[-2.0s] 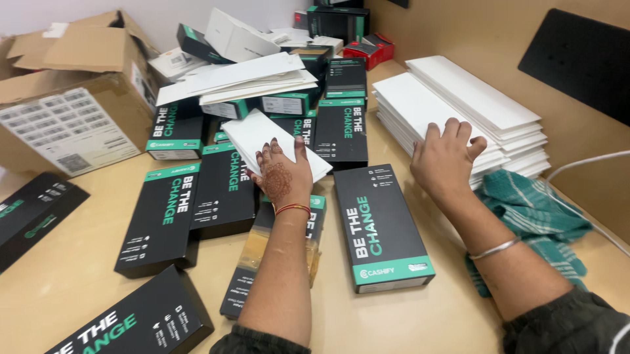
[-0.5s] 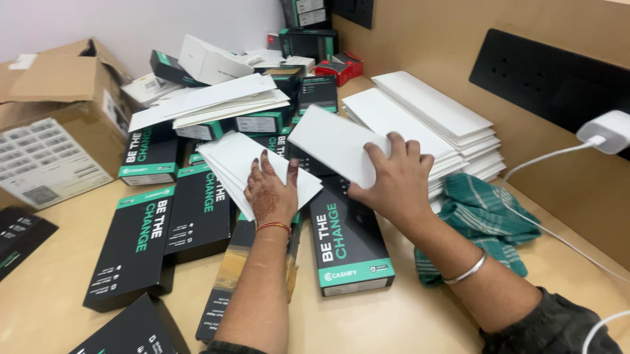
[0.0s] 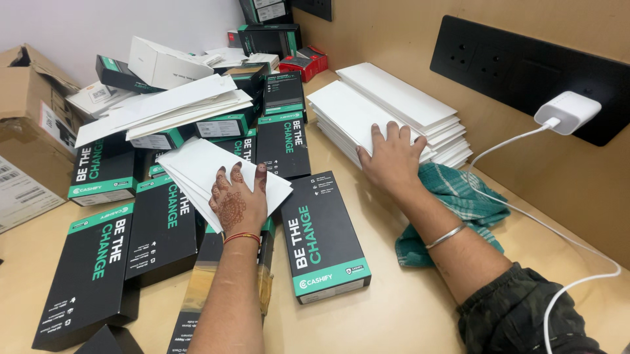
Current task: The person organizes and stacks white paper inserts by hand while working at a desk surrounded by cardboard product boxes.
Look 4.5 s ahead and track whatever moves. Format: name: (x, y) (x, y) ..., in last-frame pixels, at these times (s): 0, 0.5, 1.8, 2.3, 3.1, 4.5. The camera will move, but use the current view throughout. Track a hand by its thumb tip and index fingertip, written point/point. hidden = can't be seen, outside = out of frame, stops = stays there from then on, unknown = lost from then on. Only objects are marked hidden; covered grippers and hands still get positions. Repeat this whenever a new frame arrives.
white paper insert: (231, 175) (231, 175) (266, 166) (332, 94) (362, 115) (373, 118)
left hand: (263, 166)/(237, 165) (243, 160)/(224, 168) (241, 157)/(209, 159) (260, 169)/(229, 164) (266, 179)/(238, 170) (190, 189)/(195, 186)
right hand: (361, 150)/(379, 127) (306, 185)/(309, 151) (296, 196)/(300, 155) (361, 124)/(361, 111) (375, 160)/(388, 136) (264, 216)/(271, 181)

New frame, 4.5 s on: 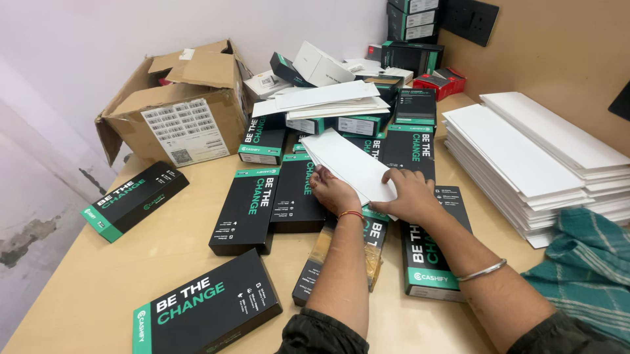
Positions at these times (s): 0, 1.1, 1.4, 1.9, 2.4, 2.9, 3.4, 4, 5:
small bunch of white paper inserts: (349, 167) (401, 158) (444, 157) (436, 168) (442, 171) (432, 165) (421, 168) (434, 172) (429, 159)
white paper insert: hidden hidden hidden hidden (477, 156) (468, 165) (488, 182) (490, 143) hidden
left hand: (320, 169)/(320, 168) (406, 142)/(407, 146) (422, 135)/(450, 126) (409, 157)/(438, 144) (428, 166)/(432, 165) (444, 167)/(451, 166) (429, 157)/(435, 153) (413, 164)/(425, 157) (429, 163)/(432, 162)
right hand: (372, 209)/(385, 182) (476, 180)/(474, 160) (498, 177)/(507, 162) (486, 168)/(510, 158) (473, 173)/(486, 154) (466, 217)/(481, 167) (496, 212)/(496, 170) (484, 175)/(505, 157) (466, 193)/(500, 146)

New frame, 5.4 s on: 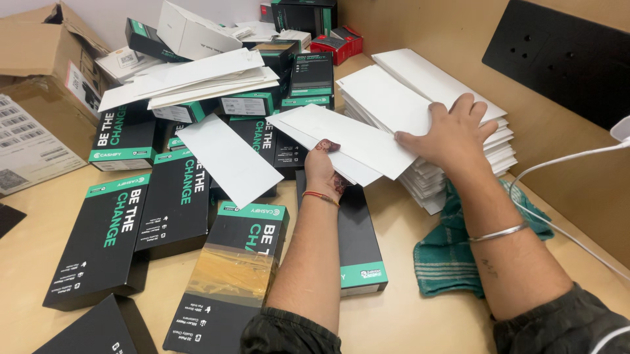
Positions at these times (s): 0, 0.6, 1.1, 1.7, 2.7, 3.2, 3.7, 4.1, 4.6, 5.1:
small bunch of white paper inserts: (340, 143) (300, 141) (324, 136) (316, 143) (321, 135) (326, 136) (312, 133) (327, 115) (389, 103) (391, 106)
left hand: (332, 142)/(335, 138) (306, 143)/(307, 138) (326, 140)/(329, 141) (307, 137)/(317, 122) (322, 133)/(325, 127) (320, 135)/(319, 128) (309, 139)/(308, 133) (309, 131)/(328, 118) (323, 128)/(340, 122) (321, 127)/(336, 120)
right hand: (398, 140)/(435, 114) (367, 141)/(374, 104) (386, 147)/(401, 108) (394, 154)/(417, 131) (366, 182)/(384, 124) (395, 146)/(412, 120) (359, 149)/(373, 124) (363, 181)/(359, 125) (386, 139)/(402, 112) (398, 143)/(410, 129)

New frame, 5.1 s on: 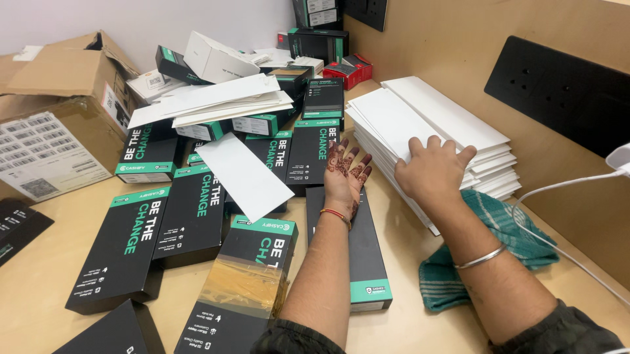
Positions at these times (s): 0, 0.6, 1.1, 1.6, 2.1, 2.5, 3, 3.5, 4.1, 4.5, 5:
white paper insert: (244, 176) (244, 176) (244, 176) (250, 167) (392, 120) (405, 127) (414, 130) stops
left hand: (332, 146)/(346, 139) (326, 151)/(336, 141) (327, 187)/(307, 166) (272, 207)/(266, 180) (419, 170)/(422, 135) (484, 151)/(467, 100) (293, 203)/(261, 184) (268, 230)/(245, 195) (275, 232)/(255, 203) (265, 217)/(246, 184) (252, 184)/(233, 160)
right hand: (405, 163)/(417, 150) (370, 149)/(367, 126) (379, 155)/(383, 119) (388, 225)/(390, 192) (373, 233)/(387, 187) (380, 224)/(383, 199) (374, 228)/(367, 208) (303, 247)/(317, 195) (283, 246)/(302, 195) (281, 234)/(291, 187) (230, 119)/(210, 80)

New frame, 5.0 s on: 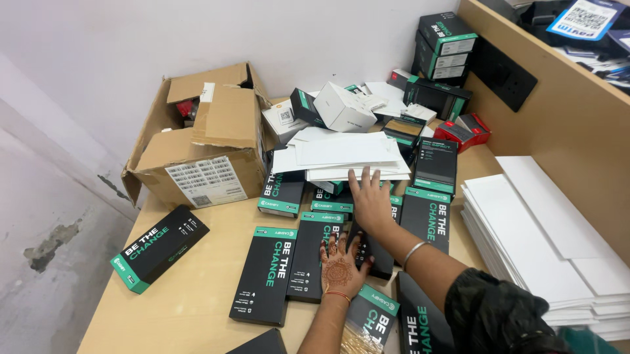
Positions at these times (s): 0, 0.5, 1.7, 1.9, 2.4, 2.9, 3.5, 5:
bunch of long white paper inserts: (337, 152) (338, 153) (363, 279) (361, 281) (366, 291) (366, 291) (363, 309) outside
thick bunch of white paper inserts: (357, 172) (357, 172) (357, 172) (357, 172) (357, 172) (357, 172) (357, 172) (376, 250)
left hand: (371, 259)/(358, 233) (368, 257)/(354, 230) (360, 333)/(347, 316) (365, 341)/(345, 310) (364, 346)/(343, 314) (364, 347)/(343, 316) (364, 283)/(343, 259) (344, 276)/(324, 265)
right hand: (362, 200)/(354, 168) (342, 172)/(334, 151) (372, 337)/(367, 306) outside/(380, 327) outside outside (367, 262)/(362, 230) (378, 285)/(373, 260)

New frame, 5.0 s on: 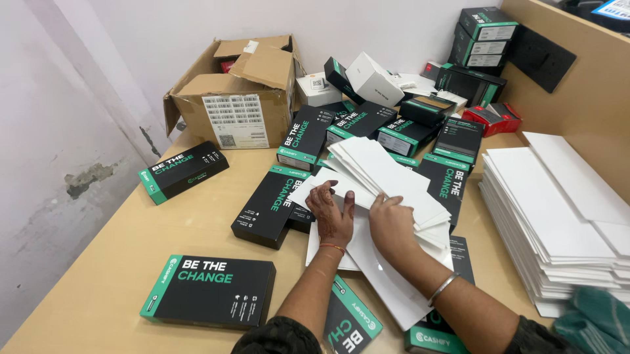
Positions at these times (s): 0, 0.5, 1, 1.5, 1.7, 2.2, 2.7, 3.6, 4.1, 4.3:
thick bunch of white paper inserts: (389, 187) (391, 227) (384, 226) stops
white paper insert: hidden (404, 223) (404, 223) (408, 226) (412, 228) (548, 177) (553, 185) (560, 201) stops
left hand: (353, 192)/(335, 182) (359, 227)/(337, 209) (373, 228)/(358, 205) (392, 231)/(369, 205) (402, 232)/(381, 204) (412, 239)/(396, 210) (414, 237)/(396, 210) (405, 226)/(388, 200) (404, 227)/(381, 198) (406, 230)/(376, 199)
right hand: (386, 216)/(385, 192) (388, 273)/(409, 228) (395, 258)/(414, 225) (399, 258)/(417, 230) (411, 251)/(426, 227) (508, 210)/(532, 197) (526, 206)/(551, 196) (406, 261)/(433, 229) (422, 264)/(455, 235) (422, 263)/(457, 233)

